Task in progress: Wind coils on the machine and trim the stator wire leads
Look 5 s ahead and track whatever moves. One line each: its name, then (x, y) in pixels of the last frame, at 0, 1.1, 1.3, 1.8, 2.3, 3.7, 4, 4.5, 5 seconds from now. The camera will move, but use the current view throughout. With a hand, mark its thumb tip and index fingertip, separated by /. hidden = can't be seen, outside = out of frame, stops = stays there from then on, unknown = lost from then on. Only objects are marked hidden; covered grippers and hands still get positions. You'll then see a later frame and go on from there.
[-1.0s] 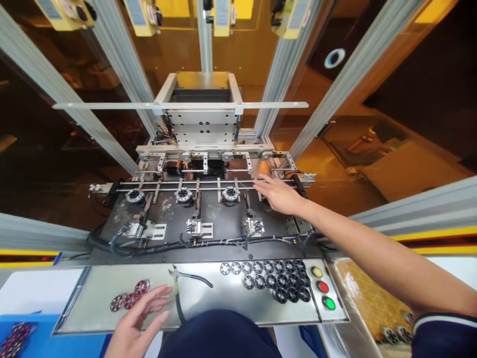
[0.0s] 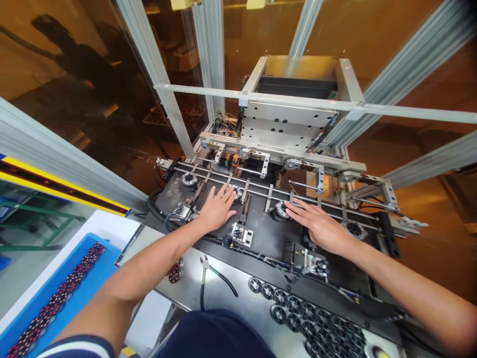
left hand: (235, 212)/(237, 196) (189, 194)/(194, 180) (178, 190)/(171, 166) unknown
right hand: (314, 225)/(283, 213) (261, 207)/(237, 194) (250, 203)/(230, 195) (219, 251)/(202, 244) outside outside outside outside outside

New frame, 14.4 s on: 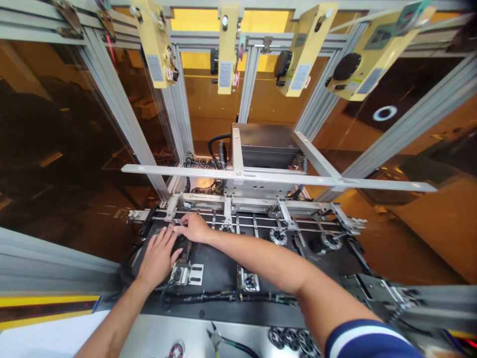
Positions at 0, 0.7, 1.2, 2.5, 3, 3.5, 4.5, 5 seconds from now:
left hand: (178, 248)/(178, 233) (186, 265)/(178, 242) (231, 254)/(231, 237) (231, 256)/(230, 238) (282, 264)/(285, 242) (279, 263)/(288, 242) (323, 263)/(322, 243) (337, 270)/(345, 245)
right hand: (172, 231)/(176, 227) (229, 248)/(228, 241) unknown

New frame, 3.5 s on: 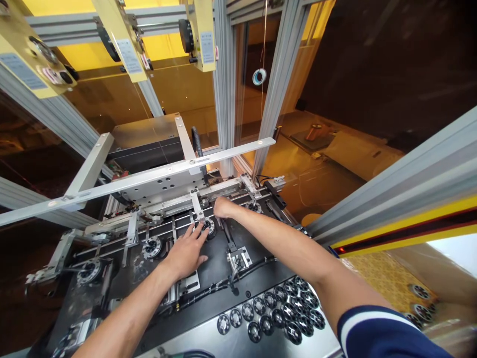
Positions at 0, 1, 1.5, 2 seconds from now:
left hand: (201, 256)/(210, 230) (234, 238)/(235, 219) (254, 236)/(258, 209) (253, 238)/(258, 210)
right hand: (203, 209)/(206, 205) (263, 207)/(264, 202) (257, 202)/(260, 197) unknown

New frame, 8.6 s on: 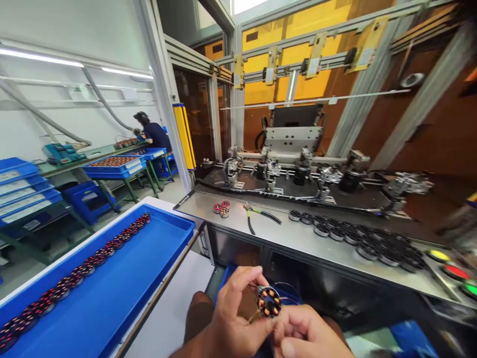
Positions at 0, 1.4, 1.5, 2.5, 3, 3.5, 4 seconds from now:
copper-wound stator with wire leads: (269, 301) (276, 312) (280, 313) (281, 322) (283, 326) (290, 331) (290, 333)
left hand: (270, 313)/(257, 271) (284, 322)/(256, 275) (287, 323)/(260, 278) (286, 329)/(275, 302) (289, 336)/(280, 311) (288, 342)/(287, 314) (299, 348)/(288, 318)
right hand: (278, 355)/(279, 352) (313, 355)/(313, 350) (318, 351)/(319, 333) (302, 331)/(309, 337) (311, 322)/(309, 332) (307, 325)/(315, 340) (313, 323)/(323, 345)

